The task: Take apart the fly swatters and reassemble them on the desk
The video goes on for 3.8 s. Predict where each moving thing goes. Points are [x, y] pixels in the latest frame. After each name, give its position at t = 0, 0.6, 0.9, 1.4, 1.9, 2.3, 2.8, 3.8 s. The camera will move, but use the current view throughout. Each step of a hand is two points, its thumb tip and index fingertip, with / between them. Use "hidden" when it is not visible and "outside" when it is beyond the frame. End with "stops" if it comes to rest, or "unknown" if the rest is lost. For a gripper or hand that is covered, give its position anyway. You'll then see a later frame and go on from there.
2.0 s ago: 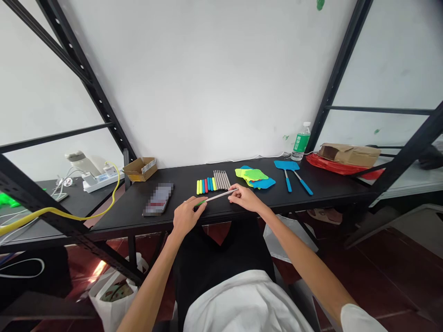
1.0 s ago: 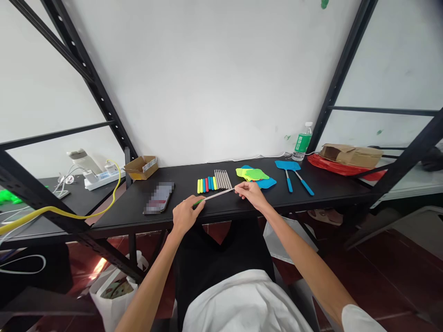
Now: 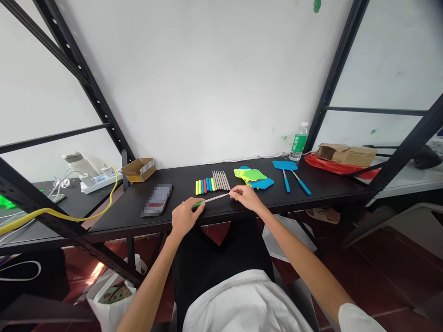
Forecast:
green swatter head: [255, 174] [255, 174] [255, 174] [255, 174] [253, 175] [251, 178] [244, 181] [236, 184]
right hand: [231, 194]/[230, 196] [230, 195]/[230, 199] [230, 194]/[230, 199] [235, 187]/[233, 189] [251, 184]/[251, 177] [252, 184]/[250, 183] [252, 174]/[250, 173] [242, 183]/[242, 182]

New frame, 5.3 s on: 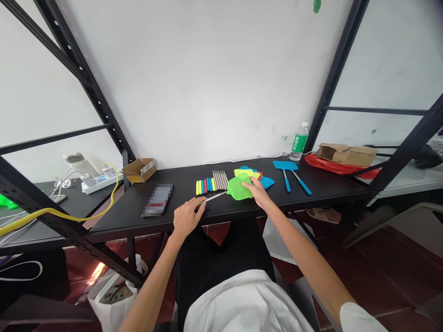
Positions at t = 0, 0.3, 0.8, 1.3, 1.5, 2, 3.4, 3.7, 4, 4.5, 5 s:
green swatter head: [239, 187] [239, 187] [239, 187] [239, 188] [239, 188] hidden [237, 188] [237, 188] [241, 183] [243, 178] [241, 181]
left hand: [204, 203]/[206, 200] [204, 203]/[206, 200] [204, 203]/[206, 200] [204, 204]/[206, 199] [204, 204]/[206, 200] [203, 204]/[205, 200] [202, 205]/[204, 200] [204, 205]/[205, 200] [201, 202]/[201, 195] [186, 192]/[188, 206] [188, 196]/[190, 206]

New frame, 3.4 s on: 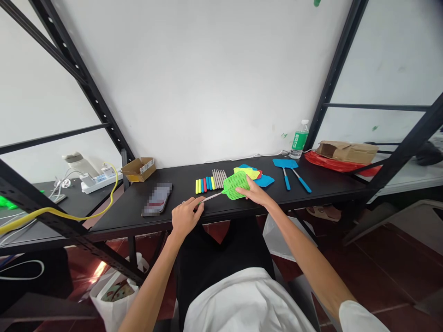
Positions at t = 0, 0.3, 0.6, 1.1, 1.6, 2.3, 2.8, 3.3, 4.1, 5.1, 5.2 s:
metal rod with green handle: [207, 198] [208, 198] [209, 195] [207, 189] [207, 190] [210, 191] [219, 193] [224, 194] [275, 179] hidden hidden
green swatter head: [236, 186] [236, 186] [240, 182] [242, 176] [240, 180] [242, 178] [251, 173] [259, 165] [273, 160] [278, 164] [278, 164]
left hand: [202, 203]/[204, 198] [203, 203]/[204, 198] [200, 201]/[200, 194] [185, 191]/[187, 205] [187, 195]/[189, 205] [192, 198]/[195, 203] [204, 205]/[204, 207] stops
right hand: [238, 192]/[239, 174] [239, 188]/[239, 174] [243, 181]/[242, 175] [247, 177]/[246, 174] [242, 181]/[242, 182] [245, 178]/[244, 179] [236, 185]/[231, 182] [231, 187]/[228, 190] [268, 173]/[271, 167] [271, 176]/[271, 171] [269, 176]/[269, 171]

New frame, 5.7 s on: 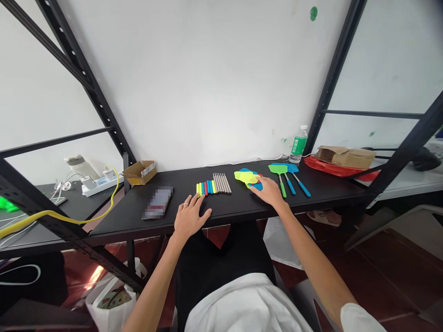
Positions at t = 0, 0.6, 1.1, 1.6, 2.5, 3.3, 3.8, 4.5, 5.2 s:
yellow swatter handle: [198, 189] [196, 193] [198, 193] [198, 194] [198, 200] [198, 205] [198, 205] [198, 205] [203, 208]
metal rod: [228, 183] [228, 183] [228, 183] [228, 183] [228, 183] [228, 183] [228, 183] [232, 186] [236, 189]
left hand: [209, 209]/[205, 196] [207, 209]/[204, 198] [206, 208]/[201, 206] [206, 208]/[201, 208] [199, 207]/[197, 213] [199, 207]/[200, 206] [198, 207]/[200, 206] [198, 208]/[201, 206] [197, 210]/[201, 210]
right hand: [252, 186]/[256, 178] [251, 189]/[260, 178] [252, 192]/[263, 176] [255, 192]/[264, 178] [254, 181]/[260, 171] [235, 195]/[231, 187] [234, 200]/[230, 195] [236, 195]/[235, 194] [242, 195]/[244, 199]

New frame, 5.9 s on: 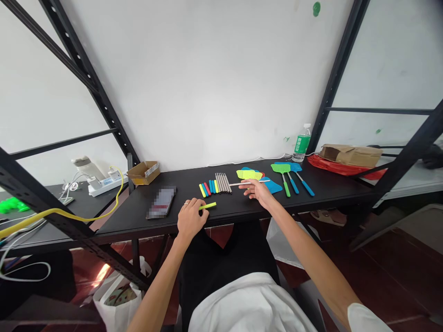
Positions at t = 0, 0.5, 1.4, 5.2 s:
yellow swatter handle: [208, 206] [209, 203] [211, 204] [219, 194]
metal rod: [248, 184] [236, 193] [231, 198] [241, 189]
right hand: [248, 180]/[242, 183] [238, 188]/[240, 193] [236, 195]/[236, 197] [242, 188]/[240, 190]

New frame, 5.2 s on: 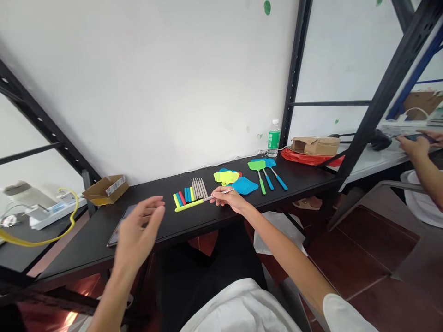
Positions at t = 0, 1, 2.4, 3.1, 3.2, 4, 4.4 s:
yellow swatter handle: [190, 206] [178, 213] [178, 215] [175, 222] stops
metal rod: [215, 196] [204, 202] [203, 204] [198, 210] [198, 210] [198, 211] [196, 207]
yellow swatter head: [229, 179] [229, 179] [229, 179] [229, 179] [229, 179] [222, 182] [221, 183]
right hand: [214, 195]/[213, 197] [211, 199]/[209, 200] [210, 195]/[219, 210] [220, 192]/[222, 188] [219, 194]/[224, 188] [225, 186]/[220, 184] [226, 179]/[224, 175]

